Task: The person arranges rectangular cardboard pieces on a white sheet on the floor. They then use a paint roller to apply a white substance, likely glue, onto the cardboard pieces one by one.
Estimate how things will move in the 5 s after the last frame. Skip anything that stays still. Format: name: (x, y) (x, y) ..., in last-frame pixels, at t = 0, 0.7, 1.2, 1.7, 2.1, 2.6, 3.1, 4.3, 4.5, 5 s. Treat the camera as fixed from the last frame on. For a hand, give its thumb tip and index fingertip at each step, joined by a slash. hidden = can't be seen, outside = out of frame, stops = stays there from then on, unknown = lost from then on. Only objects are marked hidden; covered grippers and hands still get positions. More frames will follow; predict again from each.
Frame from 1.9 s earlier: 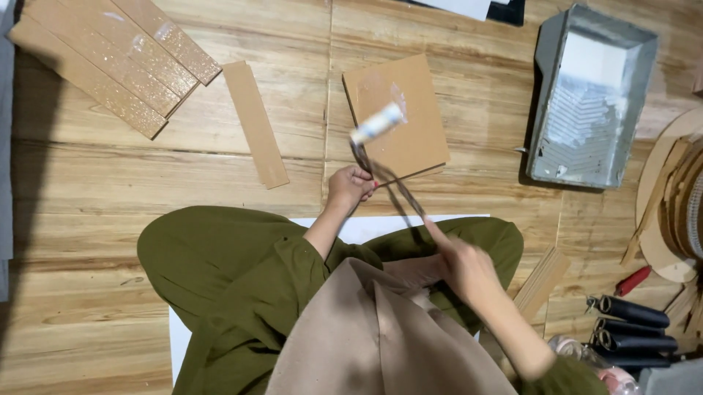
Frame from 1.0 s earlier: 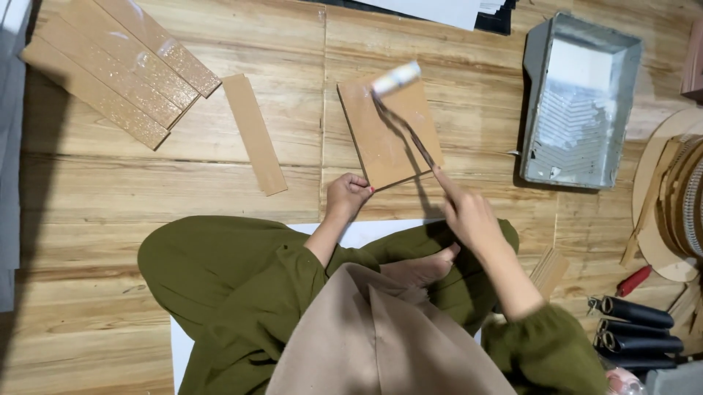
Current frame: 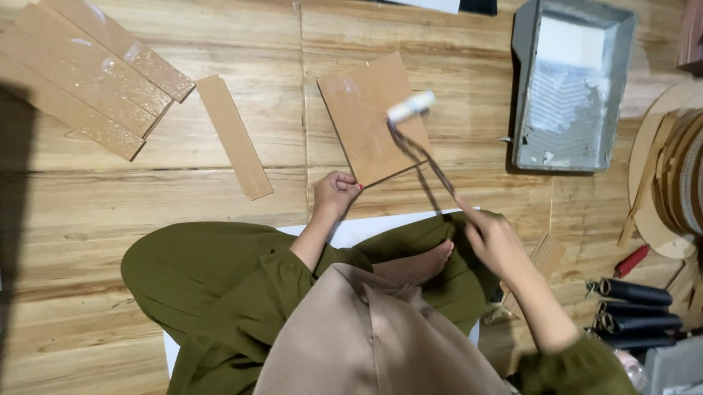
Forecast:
paint roller with striped sleeve: (426, 157) (405, 142) (381, 152) (402, 220) (399, 222) (415, 191) (428, 178) (438, 192) stops
left hand: (358, 186)/(351, 179) (358, 186)/(352, 182) (359, 185)/(356, 184) (315, 165)/(322, 161) (304, 163)/(308, 157) (356, 186)/(345, 166) (363, 196)/(348, 161) (385, 188)/(354, 180) (388, 187)/(362, 180) (373, 178)/(361, 175)
right hand: (468, 226)/(451, 197) (451, 212)/(433, 183) (430, 222)/(415, 194) (461, 300)/(440, 260) (452, 305)/(434, 268) (461, 269)/(446, 233) (471, 255)/(456, 220) (479, 274)/(465, 239) stops

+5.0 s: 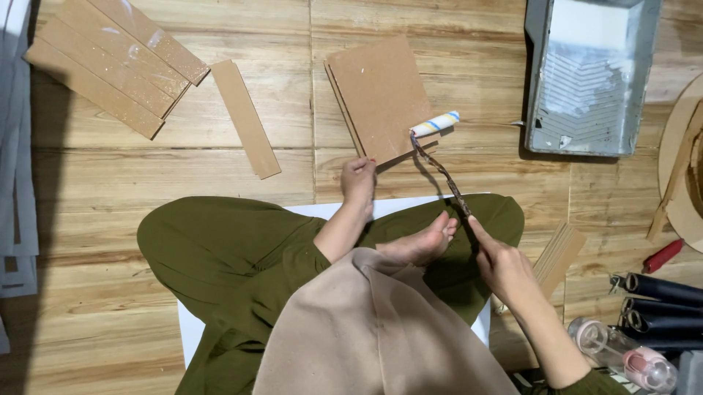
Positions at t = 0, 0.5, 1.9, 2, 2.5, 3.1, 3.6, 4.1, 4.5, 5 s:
paint roller with striped sleeve: (444, 172) (430, 169) (452, 123) (493, 115) (604, 59) (589, 154) (445, 167) (410, 122) (416, 99) (417, 157)
rectangular brown cardboard sheet: (382, 101) (349, 86) outside outside outside outside hidden hidden hidden hidden
left hand: (377, 161)/(366, 159) (323, 151)/(326, 147) outside outside (208, 17)/outside (328, 134)/(330, 121) (365, 166)/(360, 162) stops
right hand: (481, 253)/(468, 219) (480, 251)/(469, 217) (488, 197)/(483, 166) (513, 203)/(511, 171) (609, 111)/(607, 87) (605, 212)/(598, 182) (500, 248)/(480, 213) (459, 199)/(441, 163) (454, 169)/(441, 140) (474, 230)/(454, 198)

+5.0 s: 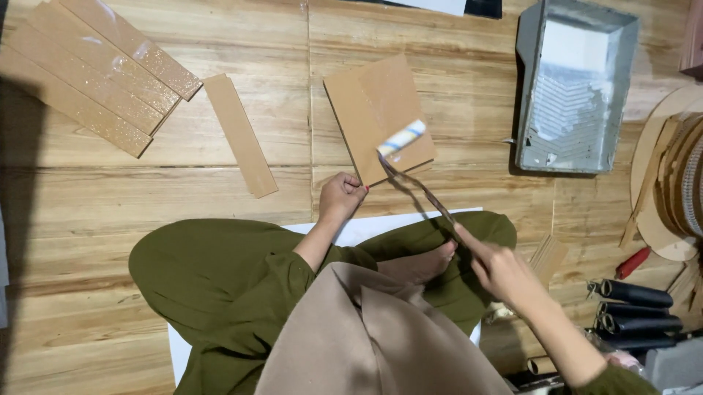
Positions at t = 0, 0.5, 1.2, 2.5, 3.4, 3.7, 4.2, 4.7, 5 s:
paint roller with striped sleeve: (420, 187) (395, 165) (385, 177) (411, 195) (441, 211) (442, 208) (398, 143) (429, 151) (442, 199)
left hand: (363, 190)/(357, 186) (363, 191)/(359, 188) (362, 195)/(358, 196) (322, 168)/(323, 163) (324, 168)/(326, 163) (321, 170)/(322, 164) (324, 169)/(325, 164) (354, 183)/(349, 168) (384, 197)/(359, 176)
right hand: (475, 261)/(455, 228) (449, 234)/(430, 203) (436, 248)/(420, 216) (455, 279)/(442, 248) (481, 292)/(464, 255) (482, 286)/(464, 251) (440, 216)/(427, 189) (467, 229)/(453, 196) (484, 281)/(469, 248)

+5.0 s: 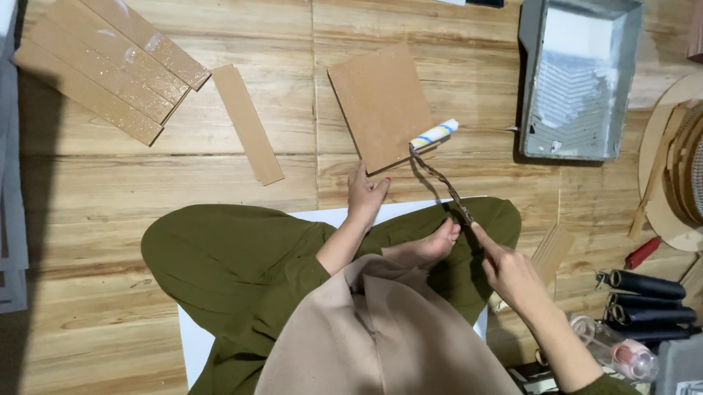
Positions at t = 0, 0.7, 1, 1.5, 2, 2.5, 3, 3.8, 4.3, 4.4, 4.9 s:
paint roller with striped sleeve: (445, 182) (453, 179) (446, 176) (457, 140) (489, 150) (575, 89) (573, 130) (425, 125) (448, 180) (441, 162) (431, 154)
rectangular brown cardboard sheet: (381, 109) (388, 105) (356, 87) outside (95, 261) (105, 259) stops
left hand: (387, 181)/(363, 162) (373, 160)/(374, 155) (324, 146)/(325, 142) outside (46, 335)/(41, 330) (124, 238)/(98, 219) (254, 164)/(248, 147) (373, 175)/(368, 177) stops
right hand: (487, 262)/(473, 229) (496, 259)/(482, 222) (496, 259)/(484, 226) (501, 225)/(492, 190) (519, 215)/(510, 180) (577, 126)/(575, 105) (580, 179)/(576, 155) (469, 196)/(452, 167) (496, 255)/(477, 220) (489, 235)/(472, 201) (473, 225)/(454, 190)

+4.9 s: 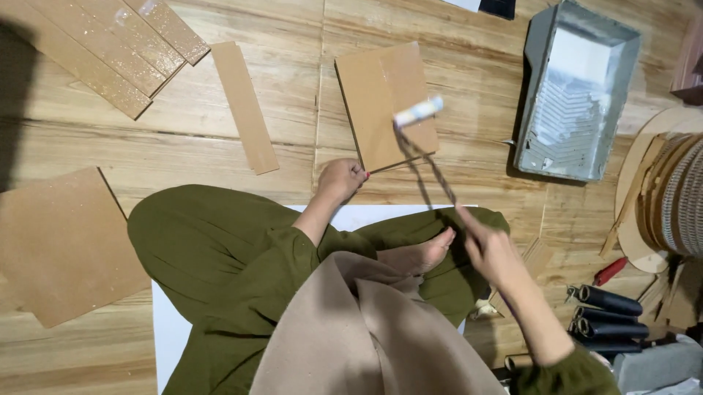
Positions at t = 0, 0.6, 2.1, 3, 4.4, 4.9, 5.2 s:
paint roller with striped sleeve: (431, 163) (395, 149) (411, 203) (436, 206) (432, 159) (435, 158) (440, 157)
left hand: (365, 175)/(363, 181) (365, 175)/(363, 182) (314, 139)/(320, 131) (322, 140)/(326, 132) (366, 155)/(353, 134) (390, 146)/(360, 140) (371, 141)/(374, 136)
right hand: (465, 239)/(450, 202) (439, 226)/(423, 193) (462, 294)/(446, 250) (474, 290)/(460, 253) (460, 238)/(453, 201) (458, 234)/(452, 196) (463, 229)/(457, 196)

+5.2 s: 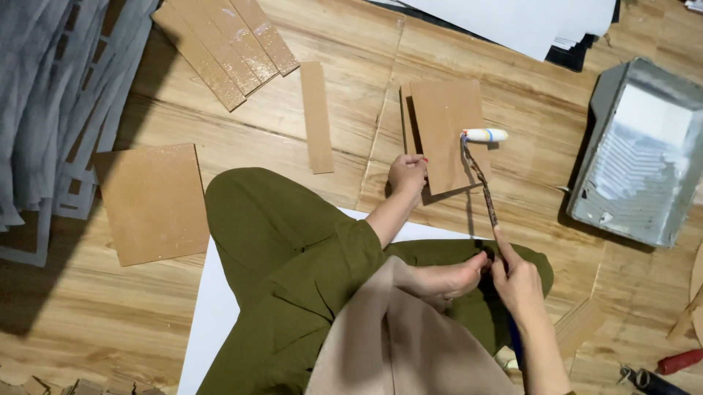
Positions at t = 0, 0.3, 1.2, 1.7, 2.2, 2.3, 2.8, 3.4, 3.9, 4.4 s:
paint roller with striped sleeve: (485, 187) (488, 187) (460, 147) (507, 214) (643, 182) (642, 178) (648, 217) (486, 188) (488, 209) (477, 148)
rectangular brown cardboard sheet: (450, 136) (448, 132) (63, 350) (131, 327) (263, 284) (263, 284) (263, 284) hidden hidden hidden
left hand: (421, 162)/(424, 159) (417, 159)/(419, 152) outside unknown
right hand: (500, 261)/(497, 228) (504, 267)/(500, 234) (489, 212)/(480, 179) (545, 291)/(537, 255) (637, 222)/(642, 200) (636, 216)/(640, 195) (650, 278)/(650, 249) (516, 254)/(504, 225) (521, 289)/(514, 251) (494, 213)/(487, 181)

